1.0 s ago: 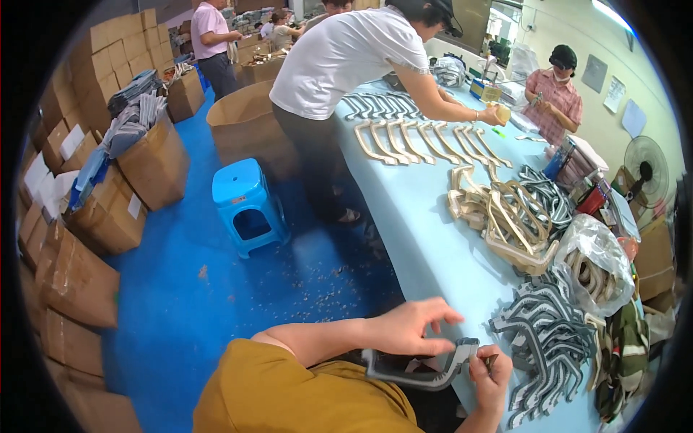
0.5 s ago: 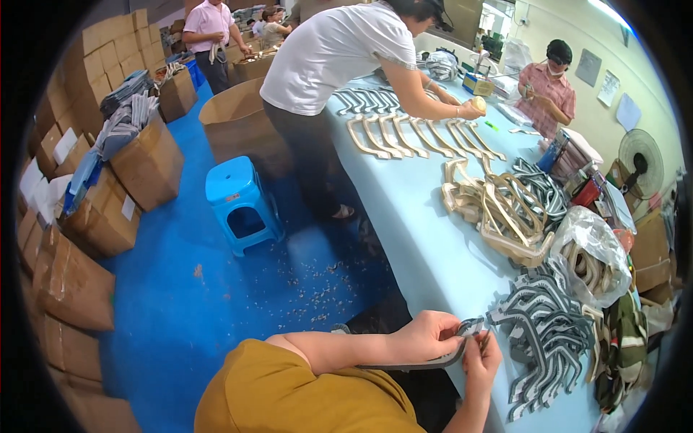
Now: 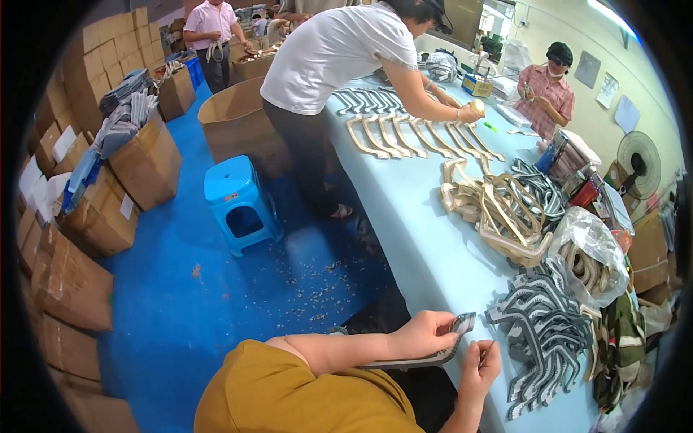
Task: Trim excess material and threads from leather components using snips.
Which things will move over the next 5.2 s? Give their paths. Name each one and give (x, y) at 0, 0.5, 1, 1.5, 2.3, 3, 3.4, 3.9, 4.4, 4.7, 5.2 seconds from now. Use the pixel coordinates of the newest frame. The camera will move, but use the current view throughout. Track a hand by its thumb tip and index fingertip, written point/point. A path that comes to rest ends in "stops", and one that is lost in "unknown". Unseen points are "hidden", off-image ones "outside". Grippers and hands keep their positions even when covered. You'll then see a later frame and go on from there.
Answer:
curved gray leather strip with white backing: (424, 363) (415, 358) (429, 353) (427, 362) (433, 370) (431, 370) (426, 375) stops
metal thread snips: (483, 356) (485, 361) (471, 347) (467, 347) (471, 354) (484, 358) (477, 359) (478, 365) (479, 366) (478, 366) (475, 362)
left hand: (456, 338)/(456, 337) (452, 328)/(458, 323) (448, 324)/(456, 318) (449, 334)/(456, 328) (453, 343)/(460, 338) (454, 342)/(462, 339) (450, 352)/(459, 351) stops
right hand: (472, 347)/(474, 350) (474, 361)/(485, 352) (467, 352)/(481, 338) (464, 352)/(477, 339) (466, 360)/(480, 349) (478, 364)/(493, 352) (471, 365)/(484, 353) (473, 372)/(487, 358) (475, 374)/(488, 364) (473, 374)/(485, 363) (472, 369)/(483, 355)

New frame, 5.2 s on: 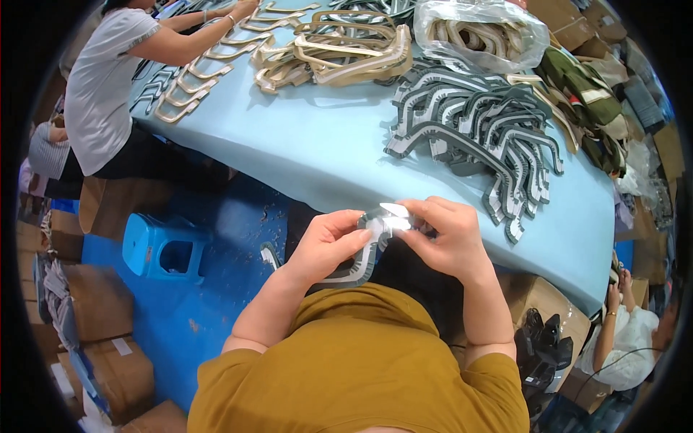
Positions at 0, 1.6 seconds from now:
curved gray leather strip with white backing: (355, 277) (261, 182)
metal thread snips: (403, 219) (430, 179)
left hand: (366, 235)/(378, 222) (247, 135)/(272, 120)
right hand: (406, 229)/(407, 206) (410, 182)/(401, 187)

